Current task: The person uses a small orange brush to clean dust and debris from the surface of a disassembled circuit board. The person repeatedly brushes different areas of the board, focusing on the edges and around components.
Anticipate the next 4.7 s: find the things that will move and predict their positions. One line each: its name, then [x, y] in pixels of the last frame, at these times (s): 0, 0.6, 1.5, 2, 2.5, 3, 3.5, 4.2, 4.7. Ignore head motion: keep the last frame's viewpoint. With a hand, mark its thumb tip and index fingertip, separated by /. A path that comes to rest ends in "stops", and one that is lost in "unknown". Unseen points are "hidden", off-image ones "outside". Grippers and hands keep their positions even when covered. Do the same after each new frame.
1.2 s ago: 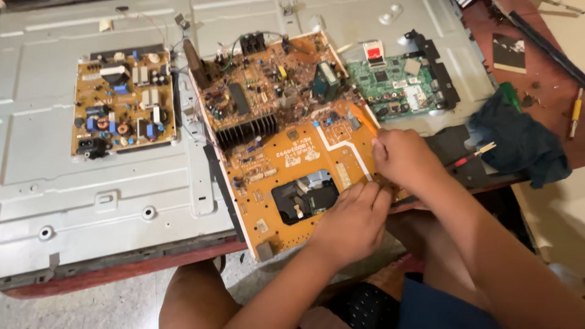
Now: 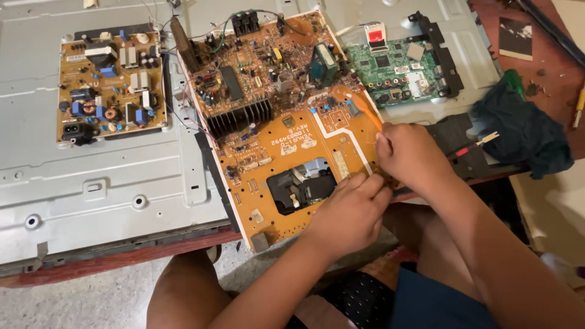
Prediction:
left hand: [377, 216]/[386, 198] [376, 220]/[386, 198] [374, 221]/[383, 198] [372, 210]/[383, 190] [369, 215]/[380, 194] [367, 211]/[384, 191] [364, 212]/[391, 175] [364, 214]/[382, 191] [363, 217]/[378, 195]

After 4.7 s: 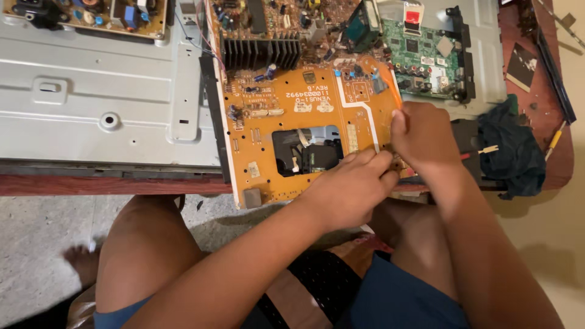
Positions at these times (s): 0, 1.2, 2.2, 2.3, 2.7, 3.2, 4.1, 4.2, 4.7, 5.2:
orange toothbrush: [396, 96] [396, 93] [399, 99] [401, 104] [398, 98] [395, 89] [394, 93] [396, 96] [401, 111] [401, 101]
left hand: [368, 200]/[390, 182] [377, 196]/[389, 183] [372, 200]/[386, 184] [372, 198]/[385, 183] [373, 193]/[384, 180] [374, 189]/[385, 178] [367, 193]/[394, 170] [367, 192]/[400, 165] [379, 185]/[388, 169] [375, 187]/[394, 169]
right hand: [395, 113]/[401, 124] [397, 111]/[406, 121] [400, 117]/[407, 127] [402, 123]/[410, 134] [398, 113]/[406, 125] [396, 105]/[402, 116] [393, 111]/[398, 119] [396, 113]/[400, 123] [401, 128]/[404, 138] [399, 114]/[401, 135]

